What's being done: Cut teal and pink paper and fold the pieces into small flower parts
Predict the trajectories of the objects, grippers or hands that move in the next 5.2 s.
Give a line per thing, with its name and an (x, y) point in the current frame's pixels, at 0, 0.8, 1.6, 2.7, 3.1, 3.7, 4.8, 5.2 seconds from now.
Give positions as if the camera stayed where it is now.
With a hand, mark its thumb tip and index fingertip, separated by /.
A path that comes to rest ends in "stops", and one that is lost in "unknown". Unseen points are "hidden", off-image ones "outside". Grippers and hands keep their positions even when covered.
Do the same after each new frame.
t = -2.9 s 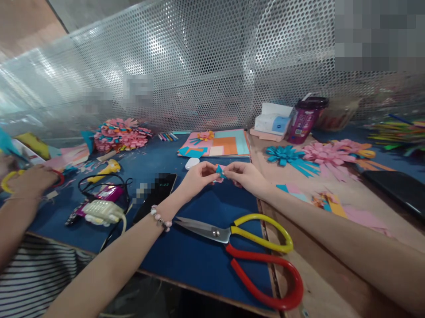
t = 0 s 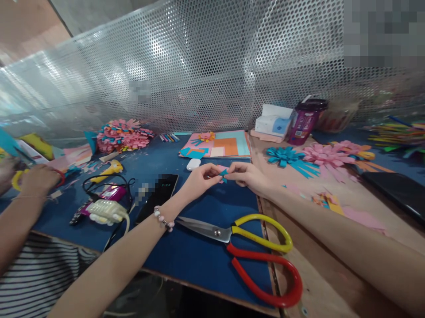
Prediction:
left hand: (223, 179)/(224, 175) (224, 183)/(224, 179) (219, 176)/(217, 170) (222, 178)/(223, 173) (221, 177)/(216, 172) (223, 177)/(221, 175) (223, 179)/(227, 174) (224, 180)/(227, 175)

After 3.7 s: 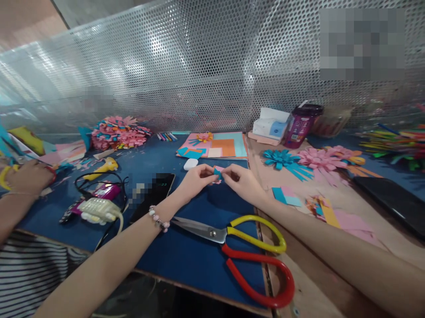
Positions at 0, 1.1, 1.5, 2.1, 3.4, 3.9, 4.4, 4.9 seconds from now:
left hand: (219, 177)/(217, 175) (220, 179)/(223, 175) (220, 180)/(223, 176) (218, 178)/(222, 177) (219, 173)/(225, 176) (221, 177)/(225, 180) (221, 178)/(223, 181) (220, 178)/(221, 181)

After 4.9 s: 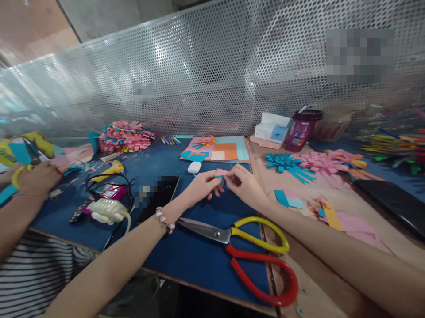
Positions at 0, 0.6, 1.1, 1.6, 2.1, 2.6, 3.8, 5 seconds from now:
left hand: (224, 180)/(225, 183) (225, 181)/(227, 184) (223, 178)/(224, 186) (221, 178)/(224, 182) (222, 178)/(223, 186) (223, 180)/(221, 188) (218, 173)/(216, 185) (224, 182)/(221, 189)
right hand: (226, 178)/(226, 182) (227, 177)/(225, 181) (228, 176)/(223, 178) (227, 177)/(223, 179) (227, 180)/(225, 181) (227, 179)/(225, 181) (228, 182)/(219, 173) (227, 173)/(226, 179)

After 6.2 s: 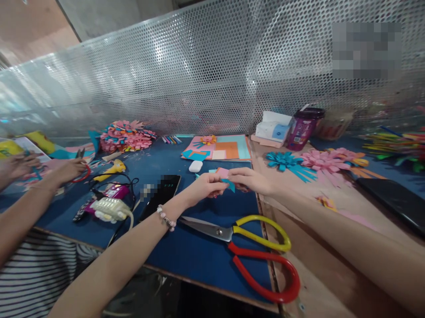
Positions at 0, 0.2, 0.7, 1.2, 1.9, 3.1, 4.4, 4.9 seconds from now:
small folded pale pink paper: hidden hidden hidden (239, 171) (239, 171) (225, 172) (243, 171) hidden
left hand: (229, 185)/(224, 191) (227, 185)/(222, 190) (224, 177)/(221, 183) (222, 181)/(223, 170) (221, 177)/(221, 179) (221, 176)/(225, 170) (225, 189)/(226, 173) (211, 164)/(213, 165)
right hand: (228, 176)/(232, 185) (227, 178)/(230, 187) (227, 171)/(229, 178) (247, 166)/(250, 168) (245, 166)/(244, 166) (229, 171)/(224, 175) (242, 170)/(252, 178) (232, 169)/(227, 164)

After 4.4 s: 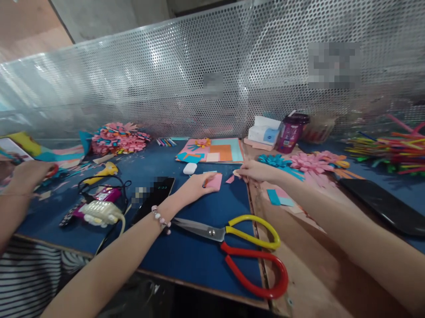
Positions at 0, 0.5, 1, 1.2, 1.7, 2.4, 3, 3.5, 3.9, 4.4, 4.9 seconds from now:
pink paper square: (214, 182) (212, 171) (210, 172) (211, 172) (211, 170) (211, 169) (212, 172) (217, 175) stops
left hand: (218, 190)/(220, 175) (205, 166)/(207, 167) (208, 169)/(208, 167) (211, 171)/(210, 168) (213, 171)/(214, 172) (216, 174)/(213, 170) (214, 175)/(212, 174) (216, 174)/(214, 172) stops
right hand: (235, 171)/(244, 179) (225, 171)/(220, 166) (220, 179)/(215, 165) (214, 184)/(213, 165) (218, 175)/(219, 175) (219, 174)/(218, 173) (220, 173)/(221, 177) stops

